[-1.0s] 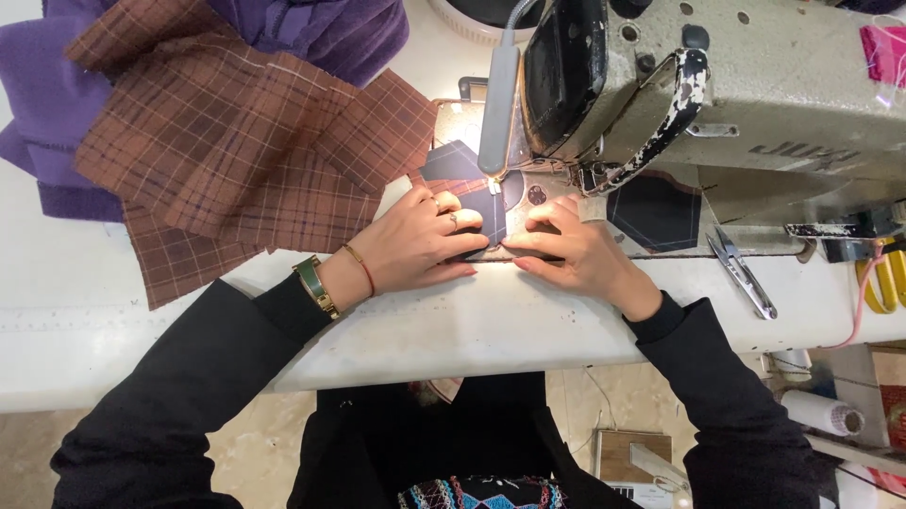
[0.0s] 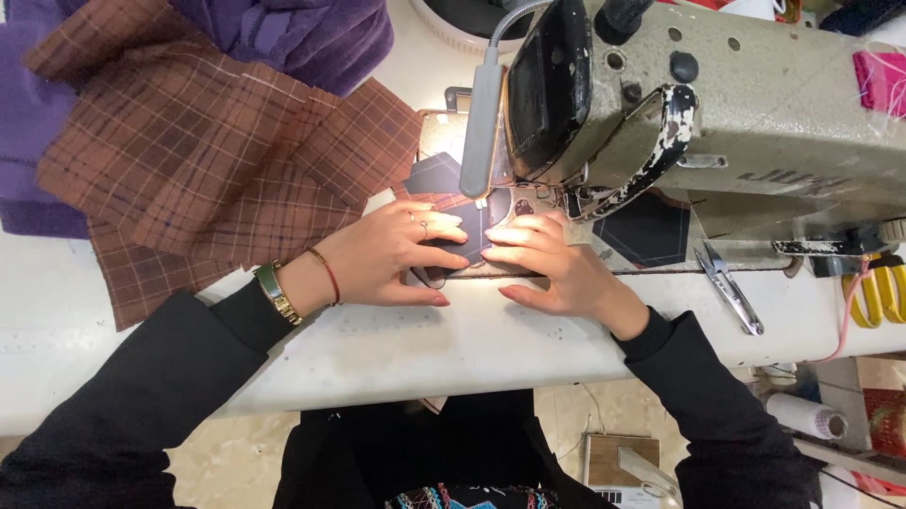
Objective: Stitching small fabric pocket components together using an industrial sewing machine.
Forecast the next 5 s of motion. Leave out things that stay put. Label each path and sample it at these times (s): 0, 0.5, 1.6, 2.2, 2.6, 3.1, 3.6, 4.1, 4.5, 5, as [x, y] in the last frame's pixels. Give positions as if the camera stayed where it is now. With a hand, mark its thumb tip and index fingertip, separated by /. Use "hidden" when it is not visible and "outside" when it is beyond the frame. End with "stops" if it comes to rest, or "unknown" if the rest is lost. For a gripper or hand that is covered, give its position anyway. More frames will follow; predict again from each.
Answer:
dark navy pocket piece with brown plaid trim: [464, 233] [463, 230] [463, 228] [463, 226] [467, 218] [470, 215] [469, 208] [469, 206] stops
left hand: [450, 306]/[463, 265] [449, 306]/[462, 266] [447, 299]/[463, 258] [449, 294]/[465, 251] [450, 287]/[466, 243] [453, 274]/[467, 233] [454, 263]/[467, 226] [454, 261]/[467, 220] stops
right hand: [495, 292]/[486, 259] [496, 288]/[486, 258] [494, 284]/[486, 254] [496, 276]/[488, 245] [499, 271]/[492, 238] [497, 265]/[488, 230] [498, 267]/[491, 226] stops

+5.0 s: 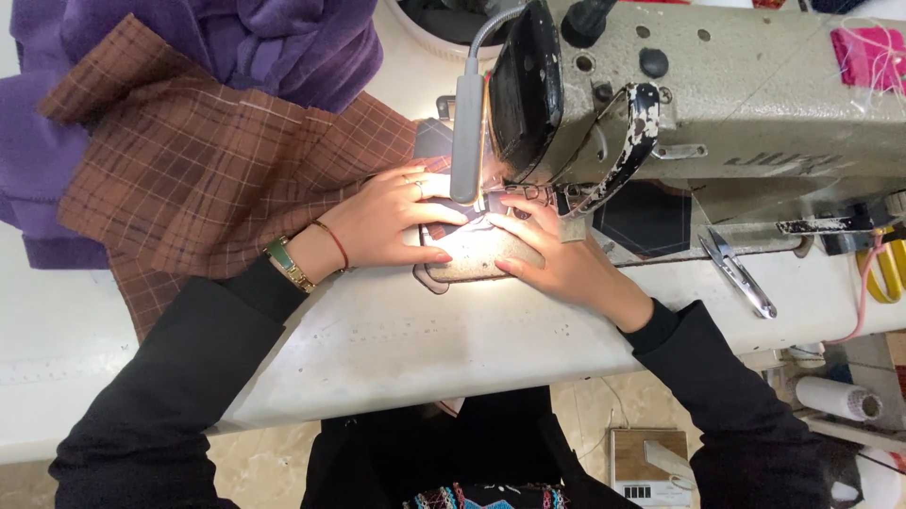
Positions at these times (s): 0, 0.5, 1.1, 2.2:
left hand: [454, 263]/[464, 222] [456, 264]/[466, 222] [454, 261]/[464, 218] [557, 311]/[548, 243]
right hand: [499, 268]/[492, 225] [499, 264]/[493, 224] [499, 265]/[493, 224] [579, 261]/[567, 248]

